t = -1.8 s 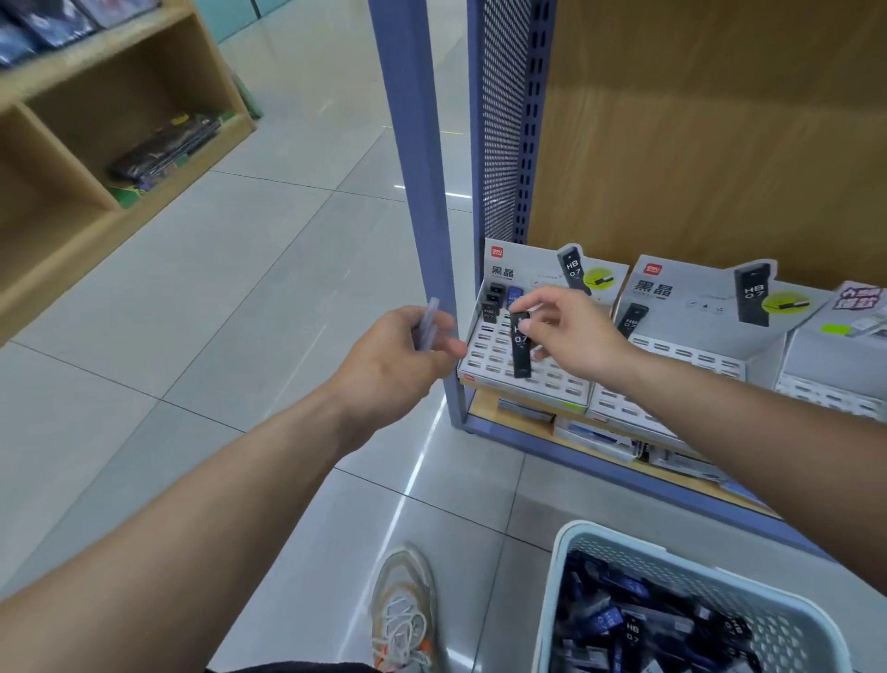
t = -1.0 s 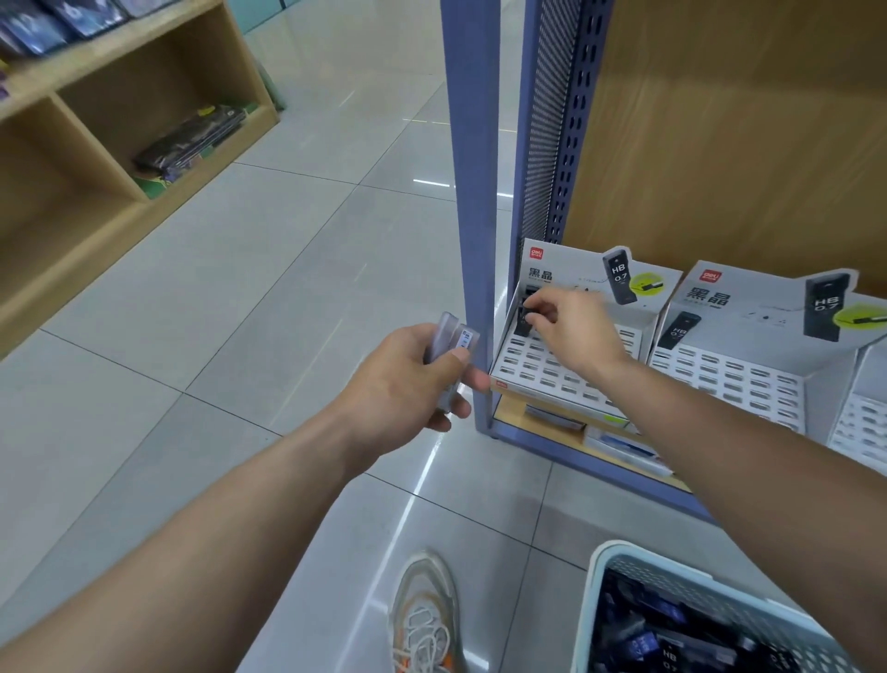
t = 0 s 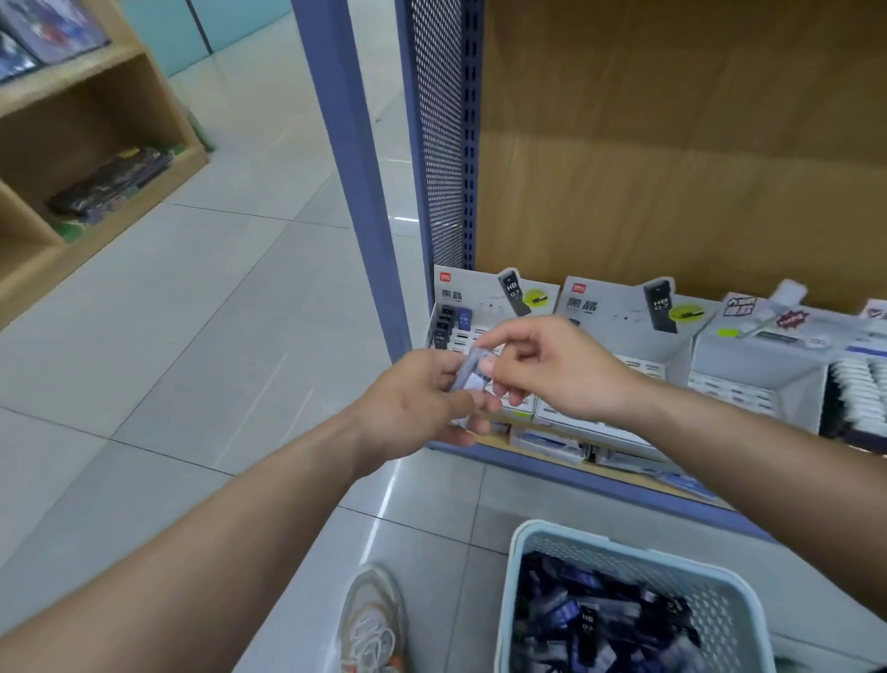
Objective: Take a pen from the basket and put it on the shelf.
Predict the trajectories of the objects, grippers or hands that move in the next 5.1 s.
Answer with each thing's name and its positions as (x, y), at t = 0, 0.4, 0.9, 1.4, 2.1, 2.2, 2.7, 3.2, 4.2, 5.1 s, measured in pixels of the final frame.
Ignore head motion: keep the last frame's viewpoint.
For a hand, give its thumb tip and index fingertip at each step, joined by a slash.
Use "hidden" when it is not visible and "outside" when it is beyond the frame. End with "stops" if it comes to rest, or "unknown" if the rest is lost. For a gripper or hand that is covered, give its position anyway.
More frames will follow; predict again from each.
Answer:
clear pencil lead case: (478, 377) (516, 370) (496, 377) (523, 358) (485, 320) stops
clear pencil lead case: (466, 369) (485, 365) (466, 351) (424, 364) (397, 353) (397, 355) (395, 352) (449, 344) (477, 364) (483, 327)
left hand: (485, 396)/(499, 393) (503, 382)/(514, 386) (492, 374)/(493, 362) (428, 377)/(446, 392) (400, 360)/(411, 367) (399, 364)/(413, 373) (397, 369)/(413, 364) (453, 374)/(458, 351) (464, 379)/(451, 360) (413, 395)/(411, 373)
right hand: (479, 365)/(472, 353) (530, 349)/(531, 349) (512, 376)/(518, 369) (518, 339)/(517, 328) (489, 312)/(487, 312) (490, 315)/(487, 314) (495, 320)/(481, 309) (473, 323)/(446, 309) (482, 338)/(484, 330) (491, 315)/(489, 312)

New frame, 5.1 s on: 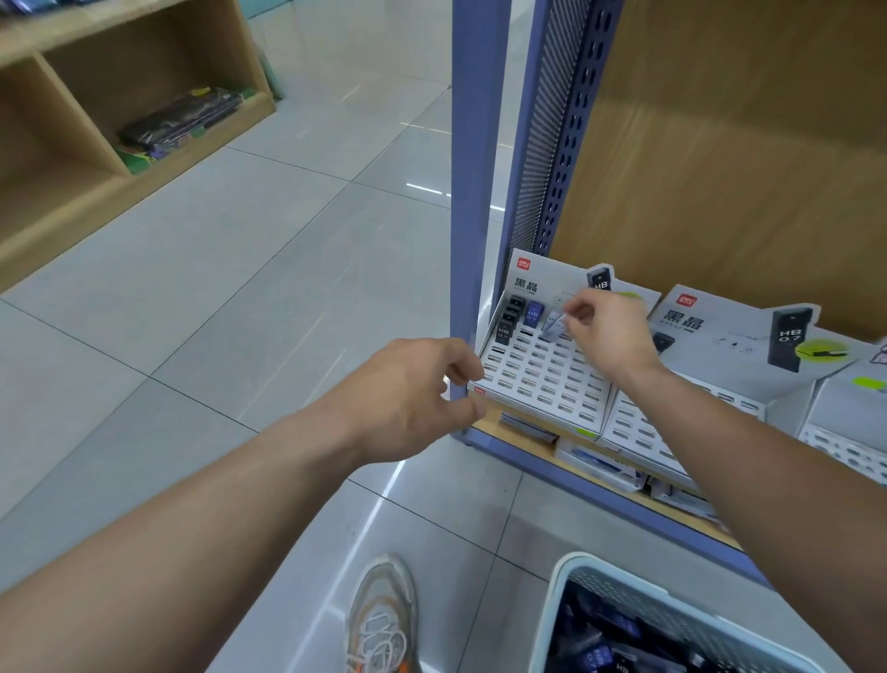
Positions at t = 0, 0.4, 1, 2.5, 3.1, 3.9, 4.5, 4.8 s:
light blue plastic basket: (665, 638) (665, 638) (665, 638) outside outside outside outside outside
left hand: (484, 399)/(483, 371) (485, 401)/(484, 379) (525, 425)/(518, 392) outside outside outside outside outside/(625, 645)
right hand: (568, 314)/(566, 310) (558, 324)/(551, 321) (634, 422)/(640, 402) outside outside outside outside outside

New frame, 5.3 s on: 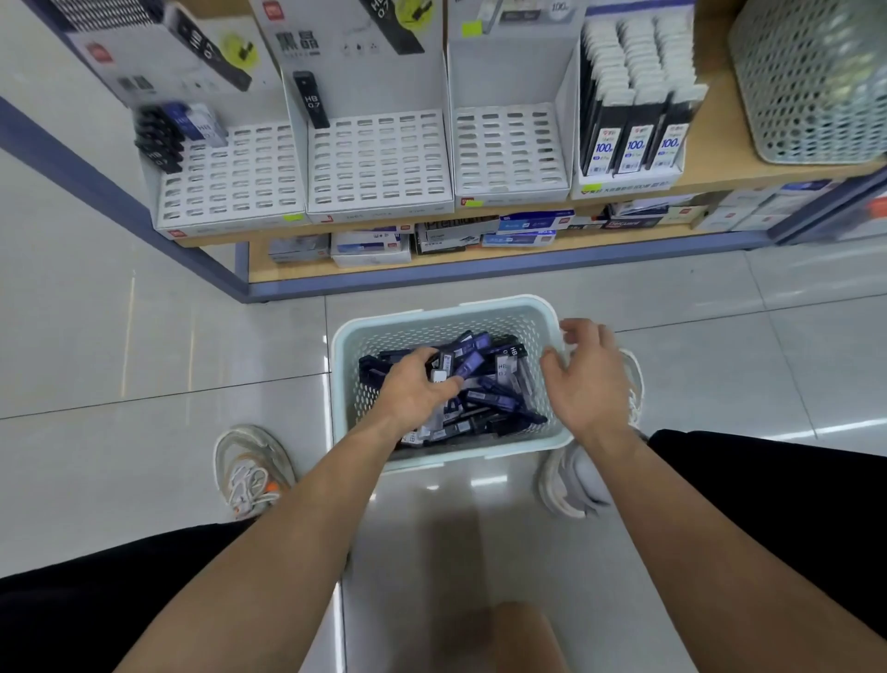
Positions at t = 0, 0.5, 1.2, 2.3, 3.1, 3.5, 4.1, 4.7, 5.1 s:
bunch of pencil lead cases: (446, 375) (448, 384) (432, 398) (429, 406) (430, 405) (432, 402) (426, 398) (419, 384) (422, 360)
blue pencil lead case: hidden (478, 367) (480, 378) (468, 405) (457, 412) (457, 401) (471, 404) (469, 386) (477, 373)
black pencil lead case: hidden hidden hidden hidden hidden hidden hidden (414, 366) (416, 337)
left hand: (462, 378)/(439, 351) (467, 391)/(460, 372) (456, 409)/(441, 385) (456, 406)/(439, 382) (455, 394)/(447, 382) (463, 396)/(460, 381) (449, 391)/(441, 380) (442, 380)/(431, 366) (451, 358)/(440, 351)
right hand: (550, 349)/(563, 326) (469, 354)/(474, 346) (482, 354)/(490, 341) (460, 396)/(463, 388) (450, 406)/(449, 397) (462, 410)/(465, 391) (462, 393)/(462, 375) (462, 377)/(462, 374) (469, 363)/(457, 366)

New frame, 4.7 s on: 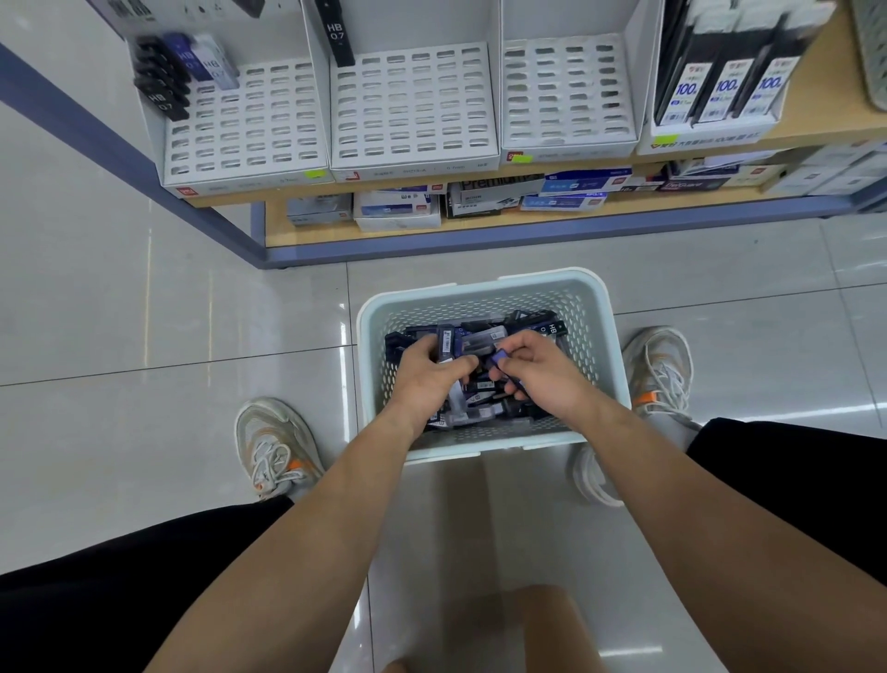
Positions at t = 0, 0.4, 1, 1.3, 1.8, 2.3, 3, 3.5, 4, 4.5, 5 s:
bunch of pencil lead cases: (450, 364) (458, 339) (446, 312) (436, 295) (319, 231) (273, 188) outside outside outside outside (128, 13)
blue pencil lead case: (506, 368) (518, 355) (516, 357) (541, 339) (664, 223) (452, 137) (181, 91) (164, 54) (167, 59) (153, 51) (136, 40)
black pencil lead case: (446, 344) (452, 314) (434, 277) (427, 252) (325, 127) (269, 105) outside outside outside outside outside
left hand: (476, 360)/(465, 344) (491, 338)/(478, 330) (490, 292)/(471, 285) (479, 283)/(462, 277) (430, 223)/(385, 195) (360, 174)/(329, 161) outside outside outside outside outside
right hand: (499, 358)/(498, 354) (509, 344)/(496, 347) (476, 362)/(485, 372) (504, 320)/(495, 331) (637, 156)/(550, 223) (449, 103)/(464, 48) (199, 66)/(187, 47) (174, 36)/(166, 27) (176, 48)/(167, 44) outside outside

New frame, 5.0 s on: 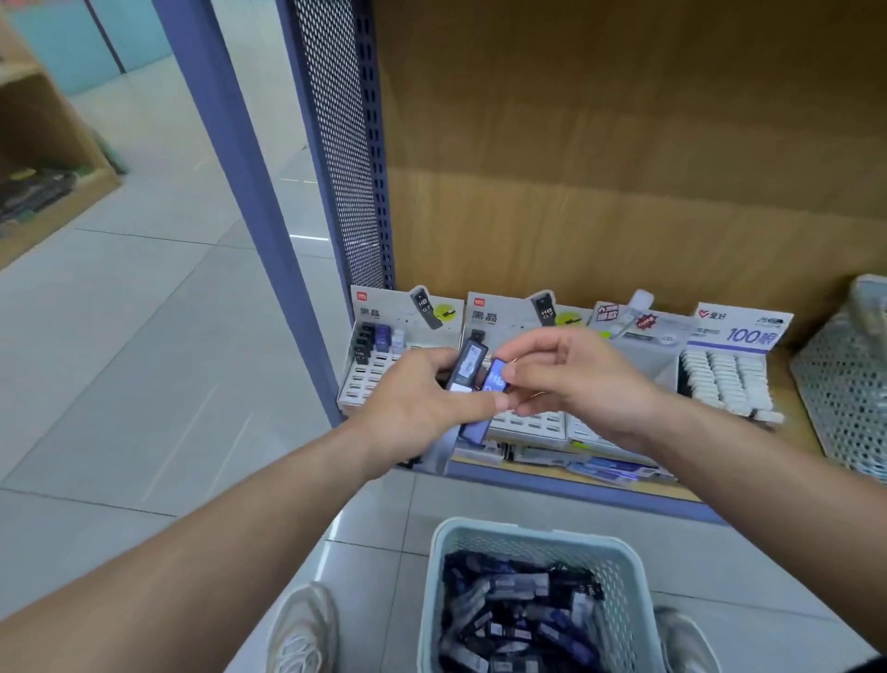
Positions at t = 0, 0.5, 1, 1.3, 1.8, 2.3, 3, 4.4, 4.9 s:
bunch of pencil lead cases: (455, 395) (459, 398) (305, 412) (261, 405) (260, 396) (262, 399) (439, 410) (253, 400) (259, 400)
blue pencil lead case: (485, 400) (509, 381) (404, 359) (378, 340) (376, 342) stops
blue pencil lead case: hidden hidden (329, 380) (285, 373) (284, 364) (285, 366) (474, 383) (384, 351) (382, 350)
black pencil lead case: (467, 366) (473, 367) (310, 377) (261, 368) (257, 359) (257, 361) (446, 375) (254, 364) (261, 363)
left hand: (509, 398)/(500, 381) (498, 402)/(488, 394) (335, 403)/(337, 397) (291, 390)/(292, 384) (291, 378)/(292, 365) (292, 386)/(292, 371) (475, 423)/(475, 405) (286, 381)/(279, 381) (295, 383)/(288, 378)
right hand: (500, 376)/(497, 367) (516, 359)/(514, 349) (417, 344)/(415, 340) (389, 336)/(388, 332) (386, 336)/(382, 333) (379, 340)/(377, 334) (480, 373)/(479, 377) (389, 346)/(389, 342) (382, 351)/(376, 347)

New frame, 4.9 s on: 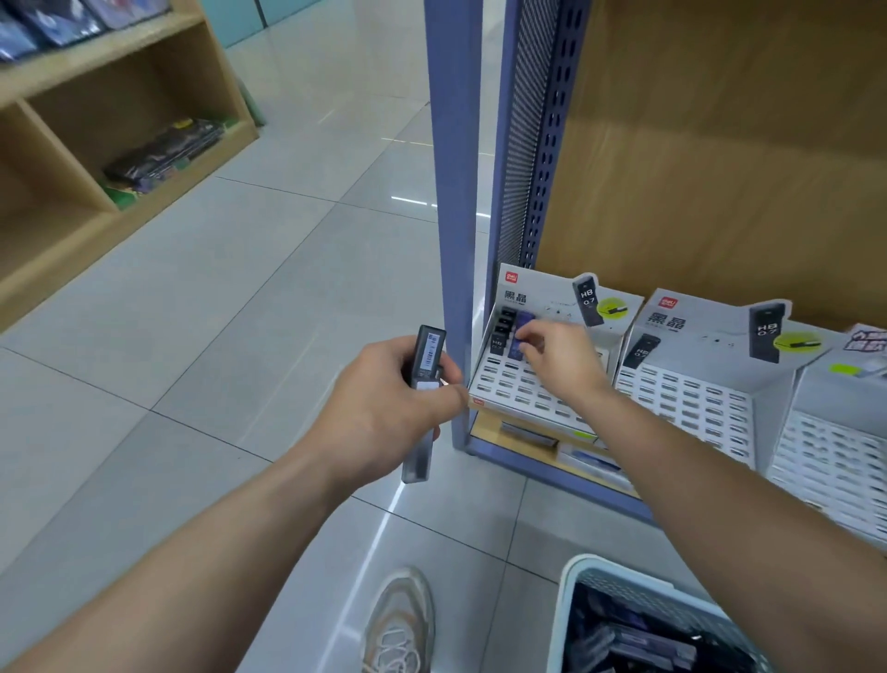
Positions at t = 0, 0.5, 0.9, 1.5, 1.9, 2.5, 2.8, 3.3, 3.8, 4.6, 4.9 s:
bunch of pencil lead cases: (423, 401) (519, 403) (565, 459) (546, 426) (529, 425) (470, 455) (419, 431) (392, 408) (401, 404) (583, 394) (576, 413)
blue pencil lead case: (520, 340) hidden hidden hidden hidden (547, 366) stops
black pencil lead case: (428, 357) (539, 361) (606, 394) (637, 385) (631, 387) (595, 412) (515, 364) (499, 347) (495, 348) hidden hidden
clear pencil lead case: (417, 444) (502, 460) (560, 487) (544, 454) (525, 451) (461, 482) (415, 456) (390, 434) (399, 429) (626, 418) (646, 423)
left hand: (462, 386)/(461, 381) (564, 402)/(565, 398) (635, 446)/(632, 438) (618, 392)/(608, 386) (600, 393)/(587, 389) (532, 430)/(521, 426) (481, 402)/(461, 400) (448, 376)/(422, 378) (461, 370)/(432, 372) (699, 346)/(628, 356) (705, 394)/(635, 393)
right hand: (525, 344)/(518, 337) (572, 327)/(550, 329) (613, 361)/(623, 377) (631, 416)/(631, 374) (641, 381)/(613, 400) (593, 388)/(590, 379) (523, 347)/(526, 341) (508, 341)/(506, 335) (503, 344)/(494, 335) (616, 451)/(633, 415) (660, 425)/(653, 406)

